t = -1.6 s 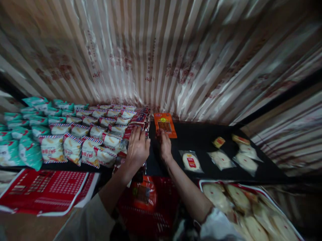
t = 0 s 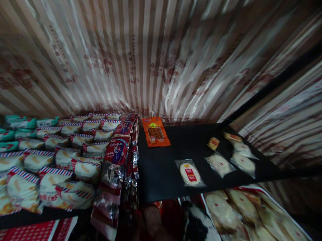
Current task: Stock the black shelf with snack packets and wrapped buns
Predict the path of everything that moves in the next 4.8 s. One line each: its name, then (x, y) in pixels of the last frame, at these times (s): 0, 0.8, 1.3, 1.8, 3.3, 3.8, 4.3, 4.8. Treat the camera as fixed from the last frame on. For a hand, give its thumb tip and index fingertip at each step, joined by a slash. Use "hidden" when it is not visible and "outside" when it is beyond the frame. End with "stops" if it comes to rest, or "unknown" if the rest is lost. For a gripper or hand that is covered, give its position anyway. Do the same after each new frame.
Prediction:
orange snack stick packet: hidden outside outside (199, 213) (159, 138) stops
right hand: (143, 213)/(139, 212) outside outside outside/(196, 240) (167, 135)/(164, 131) (166, 135)/(163, 133) (166, 134)/(164, 132) (165, 133)/(165, 130)

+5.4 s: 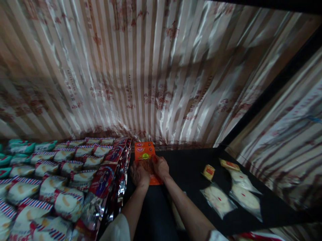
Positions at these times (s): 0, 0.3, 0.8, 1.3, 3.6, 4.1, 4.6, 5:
left hand: (142, 168)/(141, 162) (141, 170)/(139, 162) (144, 172)/(141, 161) (149, 174)/(146, 164) unknown

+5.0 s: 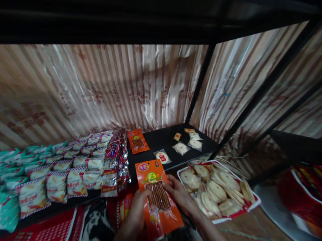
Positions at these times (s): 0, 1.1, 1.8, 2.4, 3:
orange snack stick packet: (157, 196) (140, 146) stops
left hand: (152, 191)/(151, 187) (149, 153)/(143, 145) (148, 153)/(143, 148) stops
right hand: (162, 181)/(160, 181) (144, 141)/(144, 141) stops

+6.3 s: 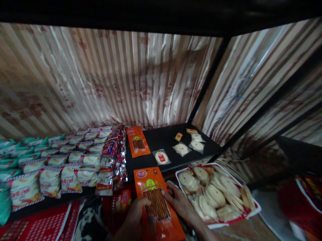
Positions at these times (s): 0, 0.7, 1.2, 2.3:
orange snack stick packet: (156, 204) (152, 170) (143, 150) (140, 146)
left hand: (152, 201)/(153, 200) (147, 176)/(143, 167) (140, 149)/(138, 148) (139, 149)/(135, 147)
right hand: (162, 190)/(159, 191) (156, 163)/(155, 158) (148, 146)/(148, 141) (144, 143)/(145, 143)

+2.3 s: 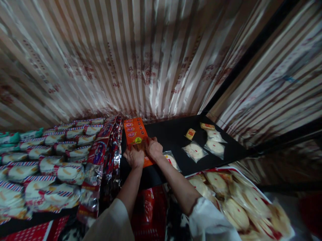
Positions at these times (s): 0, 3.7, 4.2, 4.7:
orange snack stick packet: hidden outside (154, 209) (145, 163)
left hand: (138, 150)/(133, 146) outside unknown
right hand: (146, 142)/(146, 141) (160, 239)/(156, 209) (160, 183)/(159, 168) (151, 151)/(149, 144)

